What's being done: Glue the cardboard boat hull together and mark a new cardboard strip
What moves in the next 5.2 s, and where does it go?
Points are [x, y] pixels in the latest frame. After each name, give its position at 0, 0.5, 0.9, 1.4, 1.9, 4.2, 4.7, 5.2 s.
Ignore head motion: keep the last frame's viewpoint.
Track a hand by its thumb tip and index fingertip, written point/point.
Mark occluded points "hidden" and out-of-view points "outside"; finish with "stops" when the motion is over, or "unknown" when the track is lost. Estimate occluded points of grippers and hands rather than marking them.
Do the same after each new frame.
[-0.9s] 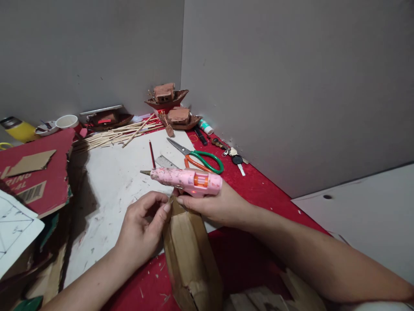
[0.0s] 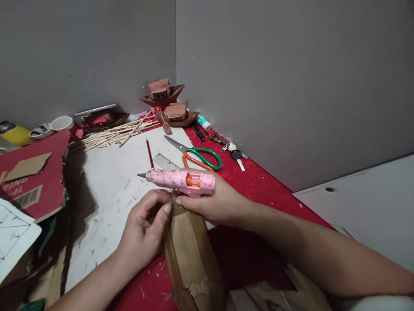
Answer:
pink hot glue gun: [181, 181] [184, 182] [183, 181] [181, 184] [179, 185] [211, 206] [213, 210] [215, 214]
left hand: [171, 205]/[173, 210] [170, 206]/[173, 213] [169, 206]/[170, 211] [169, 204]/[169, 197] [169, 203]/[172, 206] [162, 202]/[161, 205] stops
right hand: [173, 200]/[154, 176] [177, 203]/[160, 181] [174, 203]/[159, 182] [173, 202]/[157, 181] [172, 203]/[158, 184] [204, 218]/[220, 216] unknown

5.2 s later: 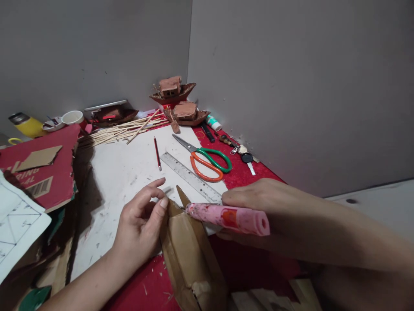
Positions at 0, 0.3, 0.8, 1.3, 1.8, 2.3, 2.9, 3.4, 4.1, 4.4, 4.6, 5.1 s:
pink hot glue gun: [225, 217] [223, 220] [220, 225] [210, 173] [193, 183] stops
left hand: [166, 200]/[167, 204] [165, 202]/[167, 206] [165, 204]/[168, 209] [163, 202]/[164, 206] [164, 203]/[165, 206] [166, 203]/[167, 208] [173, 207]/[166, 200] [165, 202]/[171, 196] [173, 204]/[176, 192] [174, 206]/[178, 195] [175, 206]/[180, 194] [164, 199]/[168, 183]
right hand: [216, 225]/[239, 226] [218, 229]/[237, 230] [216, 230]/[236, 233] [204, 179]/[207, 176] [200, 192]/[197, 187] [185, 209]/[187, 216] [184, 211]/[188, 220] [185, 209]/[186, 219] [181, 209]/[182, 218] [182, 210]/[181, 220] [181, 208]/[181, 220] [180, 207]/[181, 216]

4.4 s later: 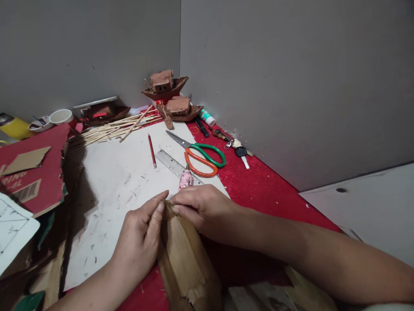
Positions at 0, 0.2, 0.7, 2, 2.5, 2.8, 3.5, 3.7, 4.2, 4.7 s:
left hand: [167, 205]/[172, 193] [168, 204]/[174, 192] [156, 198]/[161, 181] [172, 211]/[181, 220] [171, 208]/[175, 219] [171, 207]/[176, 217] [171, 208]/[172, 222] [172, 207]/[178, 217] [171, 210]/[181, 217] [172, 209]/[178, 219]
right hand: [175, 207]/[175, 218] [175, 206]/[175, 218] [173, 205]/[175, 214] [172, 206]/[168, 207] [196, 166]/[199, 178] [181, 191]/[193, 200] [193, 173]/[195, 199] [182, 196]/[182, 196] [183, 208]/[194, 220] [182, 207]/[193, 220]

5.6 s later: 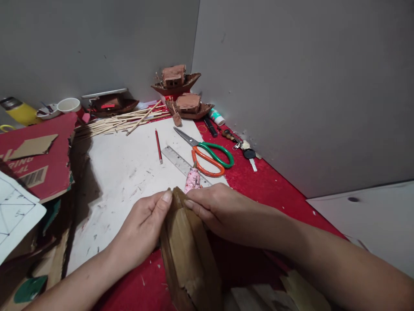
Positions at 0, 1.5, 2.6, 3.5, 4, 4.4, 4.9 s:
cardboard boat hull: [190, 254] [190, 257] [192, 257] [179, 248] [183, 253] [185, 258] [186, 259]
left hand: [177, 194]/[189, 209] [161, 189]/[180, 186] [182, 212]/[176, 216] [171, 208]/[178, 202] [178, 201]/[184, 199] [180, 204]/[186, 208] [179, 203]/[182, 217]
right hand: [191, 204]/[200, 217] [186, 209]/[190, 219] [197, 211]/[199, 221] [253, 154]/[246, 141] [183, 196]/[186, 205] [182, 199]/[192, 212] [184, 200]/[194, 213]

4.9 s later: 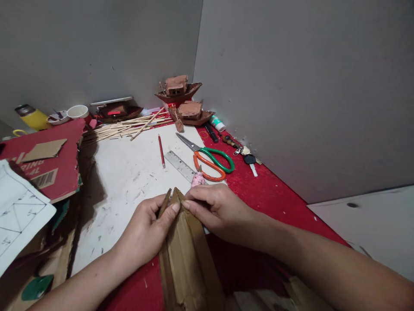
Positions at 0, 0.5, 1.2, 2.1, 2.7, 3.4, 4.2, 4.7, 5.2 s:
cardboard boat hull: [189, 259] [190, 263] [193, 266] [193, 273] [186, 256] [189, 307] [178, 282] [192, 310] outside
left hand: [182, 205]/[185, 219] [183, 206]/[186, 220] [192, 208]/[191, 225] [200, 216]/[199, 229] unknown
right hand: [186, 203]/[196, 215] [185, 209]/[201, 219] [183, 201]/[183, 206] [182, 201]/[184, 208] [223, 161]/[219, 163] [194, 207]/[198, 217] [189, 206]/[194, 217] [195, 211]/[202, 223] [196, 214]/[199, 224]

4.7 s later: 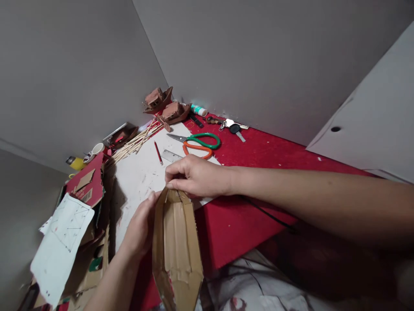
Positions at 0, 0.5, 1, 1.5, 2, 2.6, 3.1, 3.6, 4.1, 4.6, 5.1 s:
cardboard boat hull: [177, 248] [180, 249] [183, 251] [184, 243] [182, 232] [187, 235] [188, 238] [190, 243] [192, 241] [185, 235] [182, 241]
left hand: [162, 195]/[176, 195] [169, 207]/[176, 198] [158, 192]/[182, 199] [172, 203]/[172, 201] [164, 201]/[161, 193] [165, 202]/[168, 203] [164, 202]/[169, 209] [161, 203]/[164, 206] [164, 198]/[169, 207] [157, 199]/[161, 204] [160, 201]/[166, 206]
right hand: [171, 185]/[175, 191] [168, 186]/[172, 192] [168, 192]/[172, 198] [164, 189]/[161, 178] [171, 192]/[173, 198] [172, 193]/[179, 199] [171, 197]/[176, 204] [170, 202]/[179, 206] [170, 202]/[178, 208] [176, 198]/[172, 203] [174, 203]/[176, 212]

